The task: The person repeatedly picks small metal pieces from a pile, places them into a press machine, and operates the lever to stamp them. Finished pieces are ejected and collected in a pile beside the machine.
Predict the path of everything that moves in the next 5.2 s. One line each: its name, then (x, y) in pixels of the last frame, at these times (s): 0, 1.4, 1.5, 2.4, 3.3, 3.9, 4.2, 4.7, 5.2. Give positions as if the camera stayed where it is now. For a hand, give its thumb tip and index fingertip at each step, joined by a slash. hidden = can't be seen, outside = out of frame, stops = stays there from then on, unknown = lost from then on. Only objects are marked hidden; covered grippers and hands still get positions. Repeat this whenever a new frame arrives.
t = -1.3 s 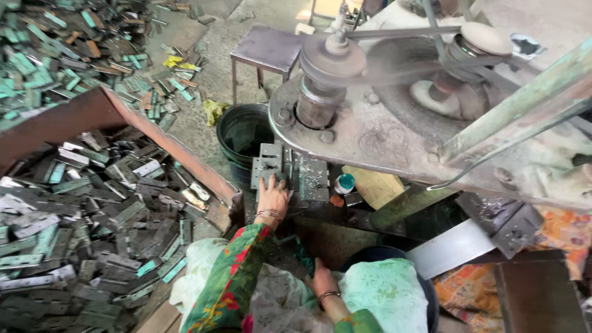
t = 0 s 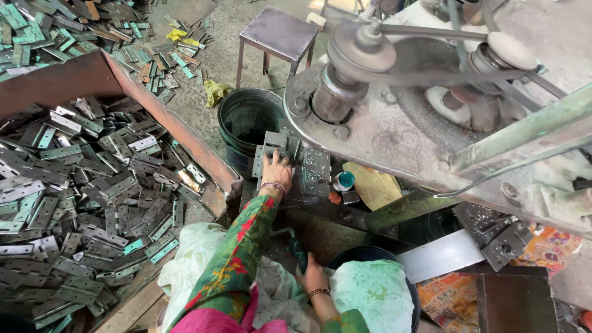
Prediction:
lever with green-wrapped handle: (299, 253) (304, 250) (304, 249) (299, 244) (300, 250) (298, 250) (300, 248) (300, 249) (306, 238)
steel hinge: (293, 153) (289, 190) (289, 191) (297, 191) (291, 168) (290, 162) (292, 151) (295, 149) hidden
left hand: (292, 171)/(288, 167) (286, 211)/(286, 202) (287, 209)/(288, 201) (296, 192)/(289, 186) (289, 184)/(286, 179) (290, 181)/(284, 176) (291, 174)/(288, 167) (290, 174)/(290, 167) (145, 232)/(145, 224)
right hand: (298, 269)/(310, 251) (304, 264)/(317, 246) (303, 265)/(316, 246) (299, 215)/(299, 201) (296, 276)/(311, 245) (296, 268)/(308, 243) (301, 262)/(311, 244) (296, 261)/(309, 242) (309, 254)/(318, 234)

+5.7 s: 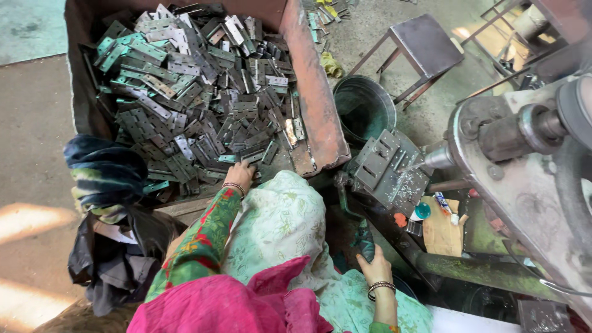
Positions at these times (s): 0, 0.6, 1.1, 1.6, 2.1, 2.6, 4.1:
lever with green-wrapped handle: (365, 241) (365, 244) (363, 250) (365, 247) (361, 247) (356, 245) (352, 246)
steel hinge: (252, 159) (243, 148) (363, 157) (386, 187) (391, 180) (393, 178) (395, 164)
left hand: (252, 180)/(253, 171) (251, 170)/(249, 153) (361, 162)/(361, 149) (379, 194)/(376, 187) (382, 186)/(378, 182) (383, 186)/(379, 181) (381, 180)/(377, 174)
right hand: (357, 255)/(374, 243) (357, 256)/(374, 245) (354, 258)/(372, 246) (356, 258)/(372, 247) (352, 260)/(370, 248) (349, 259)/(367, 247) (342, 257)/(361, 245)

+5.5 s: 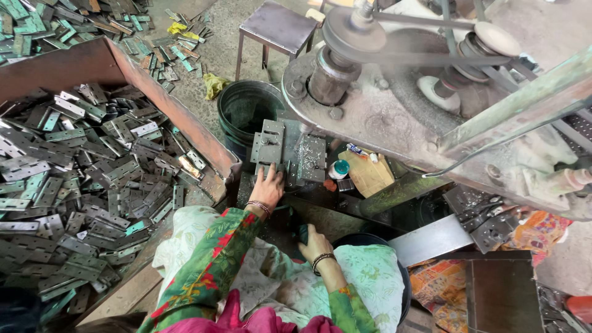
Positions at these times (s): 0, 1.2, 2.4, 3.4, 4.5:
steel hinge: (285, 172) (292, 171) (292, 145) hidden hidden
left hand: (280, 190)/(280, 181) (293, 181)/(285, 177) (290, 160)/(284, 157) (246, 158)/(243, 152) (174, 181)/(163, 172)
right hand: (300, 245)/(310, 226) (297, 194)/(299, 184) (292, 251)/(302, 231) (303, 242)/(312, 222) (301, 241)/(308, 221)

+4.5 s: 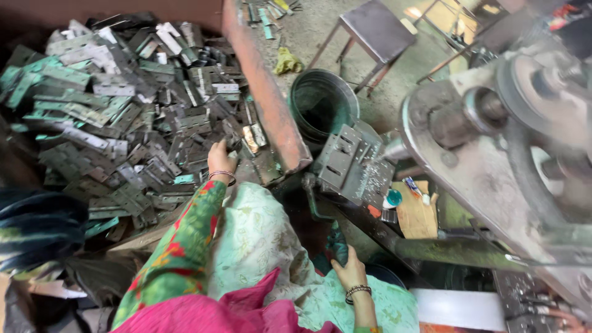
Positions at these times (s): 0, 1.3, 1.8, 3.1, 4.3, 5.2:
lever with green-wrapped handle: (338, 246) (348, 255) (351, 245) (349, 248) (357, 254) (357, 254)
steel hinge: (232, 142) (357, 183) (360, 177) (353, 189) (356, 199) (350, 198)
left hand: (233, 153)/(227, 141) (352, 204)/(349, 193) (352, 197)/(349, 184) (347, 213)/(349, 195) (345, 204)/(347, 200) (338, 192)/(337, 185)
right hand: (333, 261)/(346, 244) (334, 263)/(350, 246) (339, 257)/(355, 244) (337, 257)/(351, 245) (357, 215)/(354, 212) (356, 207)/(353, 207)

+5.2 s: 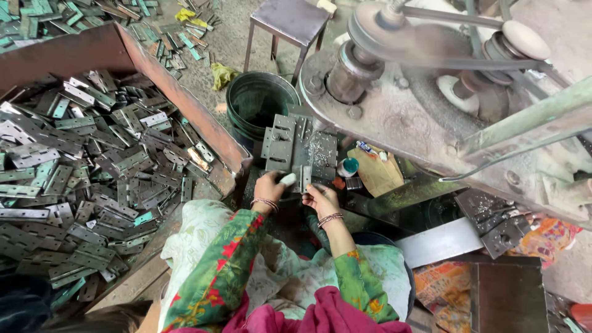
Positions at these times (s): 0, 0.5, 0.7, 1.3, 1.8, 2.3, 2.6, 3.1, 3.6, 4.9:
lever with green-wrapped handle: (315, 228) (315, 228) (309, 223) (303, 240) (306, 228) (304, 234) (309, 226) (307, 229) (309, 227) (313, 227)
steel hinge: (301, 179) (299, 169) (303, 157) (303, 143) (301, 135) (302, 134) (299, 157) (298, 176) (301, 170) (302, 159)
left hand: (287, 178)/(285, 172) (301, 184)/(295, 180) (299, 171)/(293, 169) (297, 160)/(295, 155) (298, 145)/(295, 145) (296, 147)/(294, 144) (294, 176)/(290, 172) (291, 196)/(291, 185) (294, 187)/(296, 177) (299, 172)/(294, 169)
right hand: (310, 186)/(307, 187) (310, 221)/(312, 205) (306, 234)/(313, 209) (298, 251)/(309, 230) (306, 246)/(315, 224) (302, 250)/(312, 229) (308, 243)/(318, 224) (307, 241)/(316, 222) stops

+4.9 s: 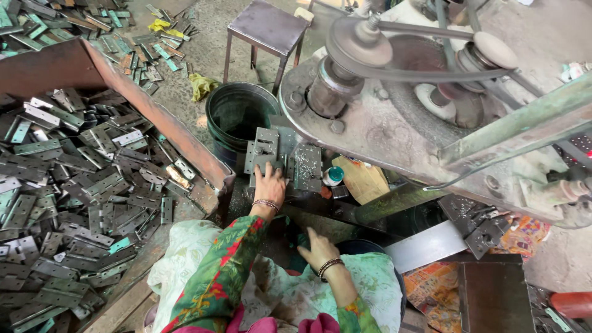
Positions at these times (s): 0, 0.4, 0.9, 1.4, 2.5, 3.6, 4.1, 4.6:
lever with green-wrapped handle: (302, 240) (287, 250) (293, 246) (295, 235) (288, 250) (293, 241) (298, 231) (297, 229)
steel hinge: (288, 168) (280, 167) (285, 156) (285, 155) (282, 146) (288, 141) hidden hidden
left hand: (285, 181)/(280, 178) (277, 183)/(275, 177) (282, 169)/(280, 166) (284, 174)/(277, 169) (282, 163)/(279, 157) (280, 164)/(278, 157) (134, 221)/(134, 208) (142, 235)/(141, 225)
right hand: (299, 249)/(308, 228) (284, 261)/(296, 241) (293, 261)/(303, 241) (297, 253)/(307, 231) (287, 259)/(299, 239) (290, 257)/(301, 235) (298, 247)/(307, 228) (297, 244)/(307, 223)

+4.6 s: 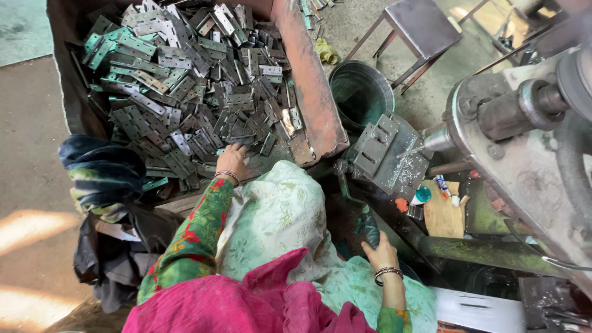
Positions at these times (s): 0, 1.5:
steel hinge: (245, 146) (386, 177)
left hand: (241, 159)/(244, 151) (378, 189)/(376, 182)

